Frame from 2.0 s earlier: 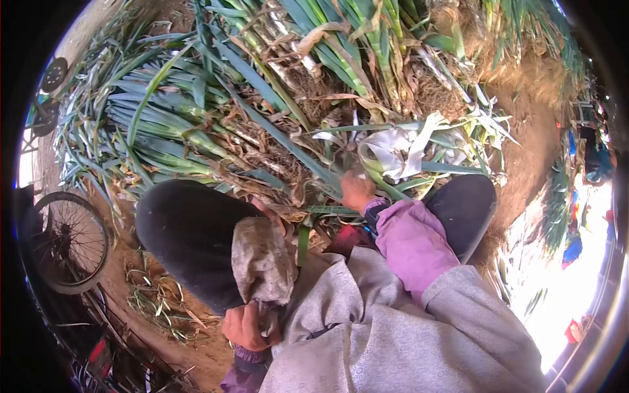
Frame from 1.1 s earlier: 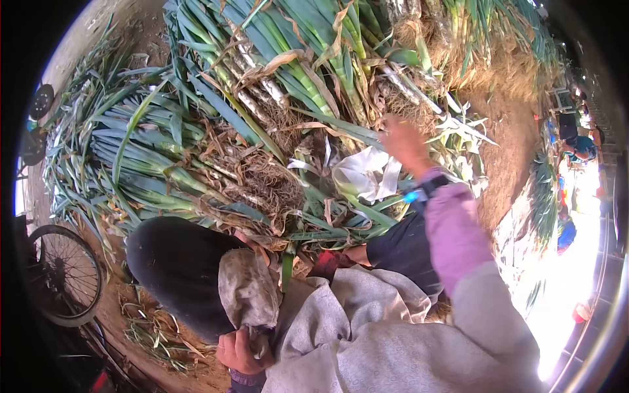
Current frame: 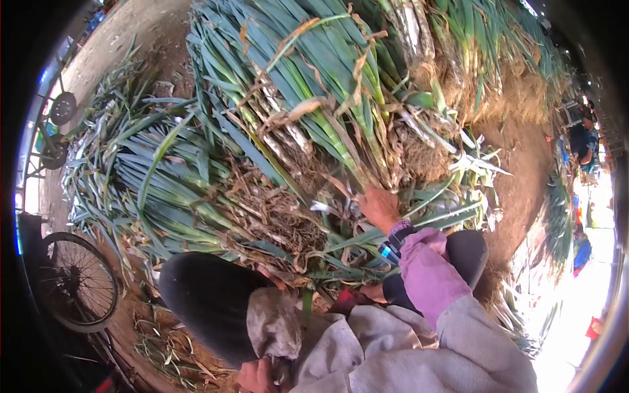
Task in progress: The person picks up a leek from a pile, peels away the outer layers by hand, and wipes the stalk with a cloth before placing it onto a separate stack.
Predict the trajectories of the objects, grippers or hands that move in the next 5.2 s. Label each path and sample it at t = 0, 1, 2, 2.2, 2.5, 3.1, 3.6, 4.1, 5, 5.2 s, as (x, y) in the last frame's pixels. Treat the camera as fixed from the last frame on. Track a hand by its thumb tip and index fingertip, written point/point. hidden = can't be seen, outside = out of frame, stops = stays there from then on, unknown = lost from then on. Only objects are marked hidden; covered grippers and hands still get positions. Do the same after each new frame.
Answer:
leek with a long curved stalk: (359, 113) (363, 129) (412, 209) (458, 241) (506, 254) (607, 188) (420, 129) (413, 138) (406, 133) (406, 131)
leek with thick fanned leaves: (334, 138) (347, 145) (389, 194) (448, 225) (503, 240) hidden (423, 95) (399, 112) (399, 160) (399, 160)
left hand: (279, 363)/(266, 358) (284, 363)/(275, 357) (293, 363)/(281, 351) (302, 361)/(291, 347) (299, 368)/(290, 354) (289, 380)/(276, 369) (285, 373)/(269, 363) (279, 366)/(271, 357) (252, 353)/(242, 343) (229, 345)/(219, 335)
right hand: (359, 200)/(370, 194) (399, 198)/(407, 184) (451, 280)/(462, 259) (497, 298)/(512, 284) (553, 308)/(564, 303) (581, 268)/(590, 271) (451, 228)/(457, 222) (440, 221)/(442, 218) (412, 177)/(424, 175) (421, 175)/(429, 178)

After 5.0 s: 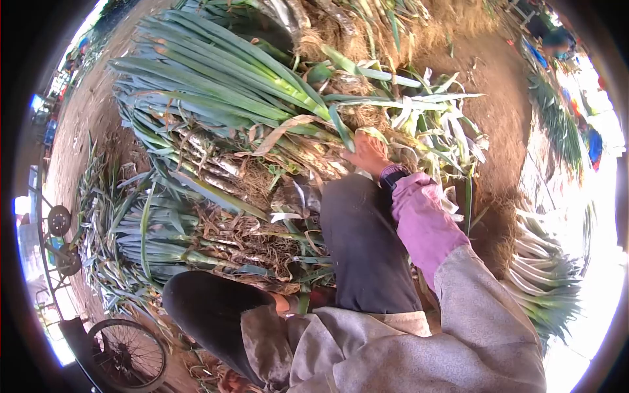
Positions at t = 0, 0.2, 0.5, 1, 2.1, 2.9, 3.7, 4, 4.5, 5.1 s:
leek with a long curved stalk: (310, 116) (307, 115) (333, 119) (360, 179) (111, 239) (138, 277) (146, 340) (173, 330) (152, 348) (181, 338)
left hand: (243, 364)/(232, 358) (225, 362)/(215, 355) (163, 296)/(154, 286) (317, 175)/(334, 153) (111, 284)/(89, 268) (141, 302)/(119, 299) (186, 373)/(158, 328) (199, 363)/(181, 323) (175, 371)/(174, 333) (207, 359)/(186, 354)
right hand: (343, 153)/(359, 144) (350, 147)/(363, 145) (386, 158)/(395, 160) (422, 212)/(440, 192) (448, 189)/(454, 179) (185, 352)/(199, 348) (171, 375)/(168, 351) (194, 376)/(203, 370) (226, 345)/(249, 334) (159, 336)/(183, 336)

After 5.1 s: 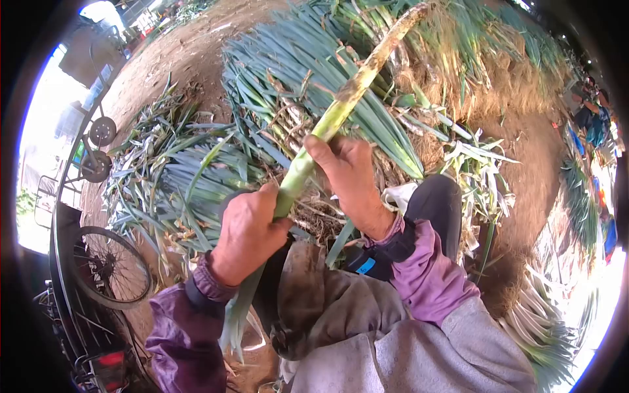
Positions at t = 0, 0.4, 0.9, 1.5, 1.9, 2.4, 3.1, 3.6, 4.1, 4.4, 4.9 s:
leek with a long curved stalk: (298, 172) (303, 162) (280, 171) (250, 229) (277, 214) (294, 219) (309, 208) (310, 198) (332, 207) (321, 224) (342, 260)
left hand: (285, 220)/(270, 204) (283, 225)/(279, 212) (260, 212)/(255, 199) (222, 248)/(221, 236) (251, 236)/(248, 222) (274, 231)/(267, 222) (291, 227)/(283, 212) (289, 218)/(283, 212) (322, 225)/(313, 217) (301, 236)/(299, 235) (286, 320)/(282, 319)
right hand: (302, 145)/(309, 165) (286, 190)/(294, 191) (334, 165)/(334, 189) (556, 136)/(557, 132) (455, 143)/(453, 137) (311, 223)/(323, 209) (326, 201)/(325, 192) (329, 151)/(334, 147) (347, 158)/(360, 152) (442, 137)/(440, 135) (467, 115)/(471, 119)

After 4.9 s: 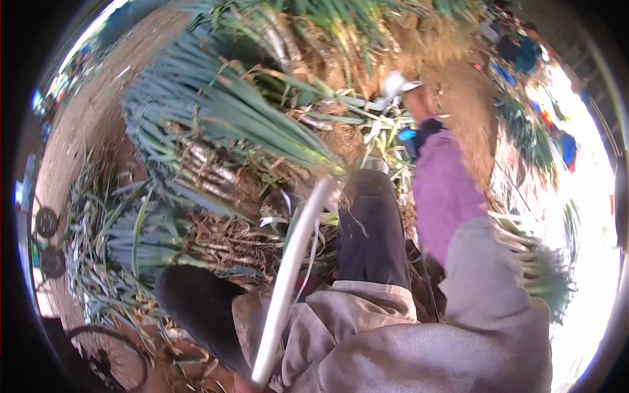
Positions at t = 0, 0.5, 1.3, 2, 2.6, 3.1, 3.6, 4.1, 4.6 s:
leek with a long curved stalk: (280, 305) (219, 279) (225, 295) (250, 303) (299, 279) (355, 246) (552, 284) (525, 284) hidden
left hand: (254, 378)/(250, 379) (218, 349)/(208, 341) (225, 359)/(212, 349) (234, 357)/(221, 346) unknown
right hand: (376, 91)/(382, 94) (305, 120)/(305, 104) (330, 139)/(329, 149) (279, 221)/(284, 222) unknown

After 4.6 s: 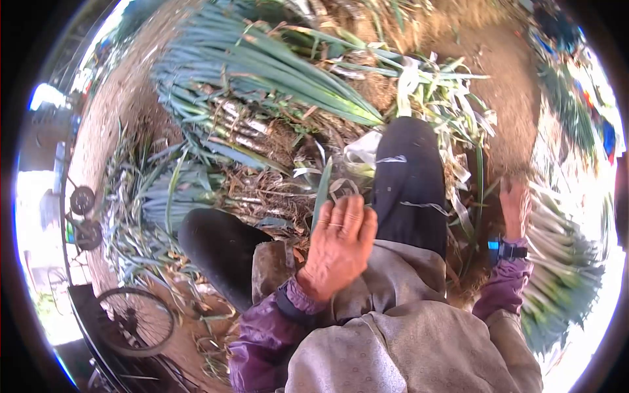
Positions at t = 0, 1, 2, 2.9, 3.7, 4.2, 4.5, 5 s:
leek with thick fanned leaves: (344, 103) (352, 116) (425, 123) (306, 141) (230, 177) (293, 178) (271, 175) (271, 178)
left hand: (363, 232)/(366, 208) (334, 214)/(333, 200) (258, 205)/(226, 166) (283, 200)/(272, 183) (220, 205)/(217, 196) (256, 217)/(250, 189) (251, 226)/(234, 194) (257, 217)/(252, 207)
right hand: (503, 181)/(509, 185) (388, 132)/(395, 135) (468, 85)/(486, 76) (316, 131)/(327, 137) (483, 88)/(485, 92) (292, 145)/(283, 158) (268, 125)/(273, 160) (265, 183)/(267, 177)

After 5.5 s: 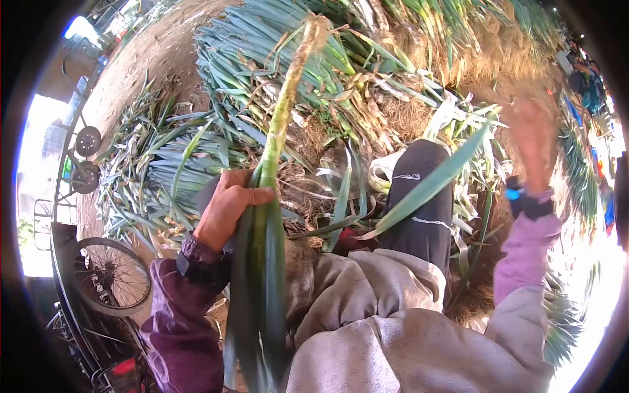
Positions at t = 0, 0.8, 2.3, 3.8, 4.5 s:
leek with thick fanned leaves: (267, 177) (337, 194) (328, 185) (266, 249) (310, 204)
left hand: (272, 193)/(270, 199) (338, 232)/(333, 215) (301, 209)/(293, 186) (269, 278)/(255, 260) (309, 242)/(303, 235)
right hand: (503, 99)/(510, 97) (364, 187)/(355, 161) (452, 62)/(448, 55) (296, 217)/(293, 204) (345, 169)/(349, 179)

